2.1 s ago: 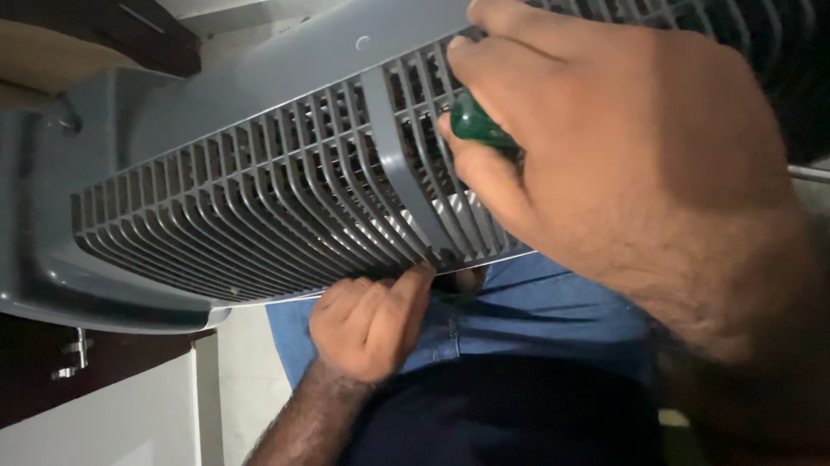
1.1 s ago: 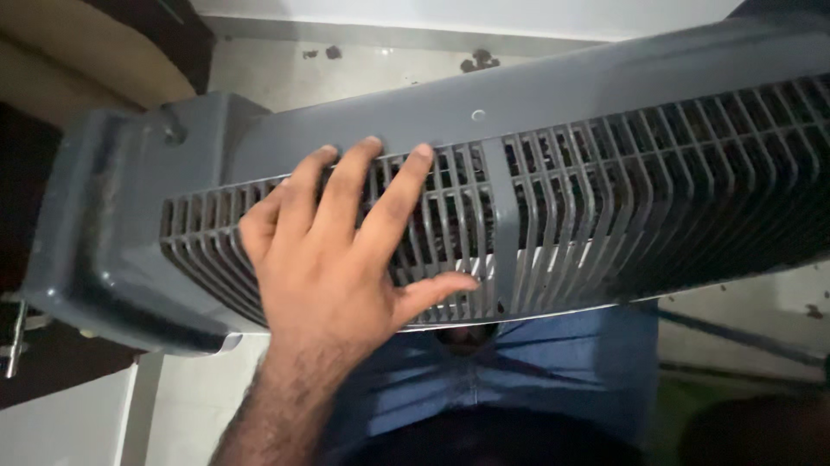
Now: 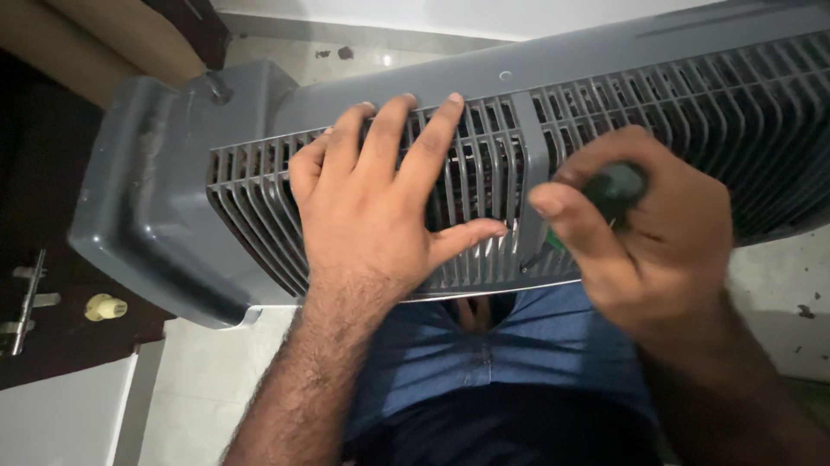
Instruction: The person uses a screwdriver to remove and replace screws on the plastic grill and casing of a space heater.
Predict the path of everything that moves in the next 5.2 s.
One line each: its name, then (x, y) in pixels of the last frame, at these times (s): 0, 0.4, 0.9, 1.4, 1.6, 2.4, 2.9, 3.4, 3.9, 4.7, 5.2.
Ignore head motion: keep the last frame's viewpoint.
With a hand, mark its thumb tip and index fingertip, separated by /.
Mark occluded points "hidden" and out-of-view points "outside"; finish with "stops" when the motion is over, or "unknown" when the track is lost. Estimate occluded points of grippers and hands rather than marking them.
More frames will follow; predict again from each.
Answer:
gray plastic space heater: (512, 168) (515, 167) (509, 169) (497, 170) (491, 174) (475, 180) (479, 177) (478, 180) (476, 185) stops
green-handled screwdriver: (597, 203) (574, 187) (552, 203) (552, 205) (558, 192) (549, 183) (563, 186) (545, 192) (545, 178) (534, 187) (541, 179)
left hand: (508, 230)/(449, 102) (509, 229)/(451, 102) (508, 226)/(449, 101) (504, 236)/(462, 109) (506, 239)/(459, 112) (541, 246)/(443, 123) (540, 248)/(443, 121) (537, 254)/(441, 121) (525, 246)/(438, 125) (533, 244)/(443, 125) (535, 244)/(439, 125)
right hand: (541, 191)/(566, 193) (521, 186)/(547, 160) (551, 212)/(538, 174) (552, 186)/(518, 157) (536, 200)/(543, 182) (504, 200)/(539, 160) (527, 172)/(547, 162) (510, 189)/(540, 180) (512, 176)/(531, 160) (488, 183)/(517, 183) (510, 196)/(515, 162)

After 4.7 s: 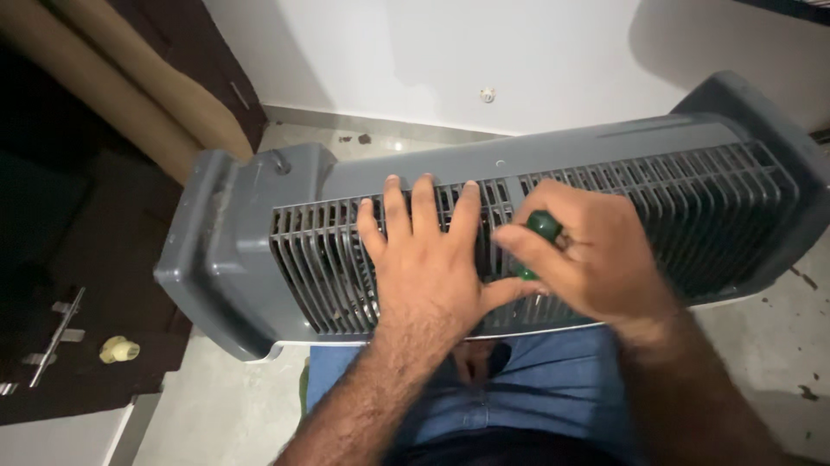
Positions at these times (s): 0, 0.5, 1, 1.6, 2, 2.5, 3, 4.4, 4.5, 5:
green-handled screwdriver: (538, 238) (544, 233) (533, 238) (547, 236) (544, 236) (548, 242) (546, 239) (541, 258) (549, 256) (540, 255)
left hand: (538, 286)/(465, 187) (539, 286)/(463, 186) (536, 288)/(466, 190) (538, 290)/(462, 190) (538, 292)/(463, 191) (537, 295)/(464, 192) (536, 298)/(462, 190) (532, 304)/(461, 187) stops
right hand: (502, 233)/(524, 234) (518, 245)/(522, 219) (510, 248)/(521, 217) (519, 239)/(528, 220) (524, 241)/(523, 218) (517, 257)/(532, 237) (522, 252)/(533, 227) (543, 277)/(531, 250) (533, 280)/(530, 245) (530, 278)/(528, 246)

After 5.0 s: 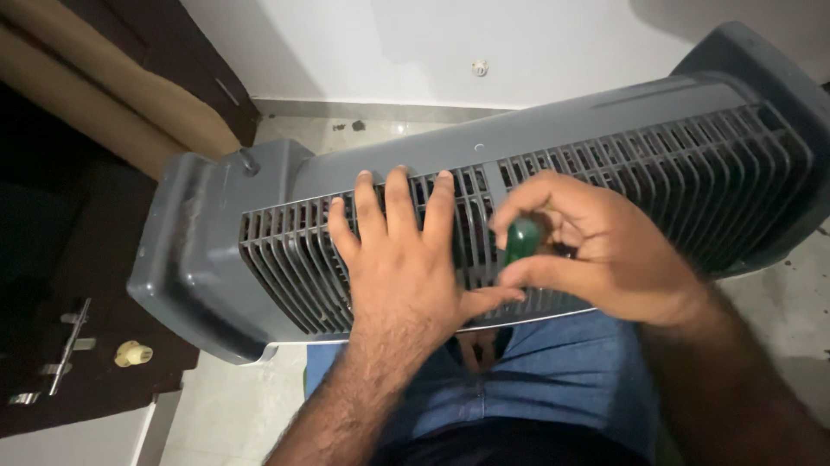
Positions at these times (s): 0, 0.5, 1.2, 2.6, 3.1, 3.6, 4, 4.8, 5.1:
green-handled screwdriver: (520, 246) (520, 247) (525, 249) (534, 246) (530, 254) (536, 253) (531, 249) (615, 198) (693, 194)
left hand: (518, 296)/(435, 178) (516, 297)/(435, 180) (505, 301)/(439, 176) (505, 299)/(440, 177) (509, 306)/(440, 179) (513, 307)/(442, 176) (513, 302)/(441, 174) (510, 302)/(439, 175) (502, 291)/(438, 173)
right hand: (510, 271)/(507, 237) (527, 272)/(502, 237) (514, 275)/(507, 240) (528, 270)/(514, 223) (528, 279)/(514, 254) (539, 271)/(524, 246) (529, 269)/(504, 247) (606, 215)/(611, 213) (802, 163)/(792, 174)

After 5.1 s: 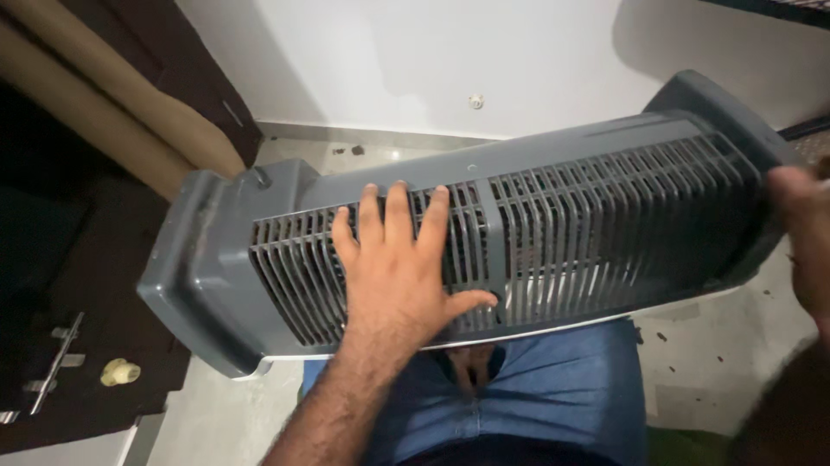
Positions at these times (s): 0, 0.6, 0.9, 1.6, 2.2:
gray plastic space heater: (467, 239) (467, 245) (469, 239) (467, 256) (460, 265)
green-handled screwdriver: (660, 214) (774, 213) (765, 218) (677, 275) (632, 298)
left hand: (491, 300)/(434, 191) (493, 298)/(432, 188) (490, 320)/(447, 200) (506, 311)/(437, 207) (513, 299)/(434, 207)
right hand: (756, 192)/(750, 203) (698, 243)/(776, 187) (694, 238)/(799, 176) (627, 272)/(691, 256) (598, 289)/(660, 269)

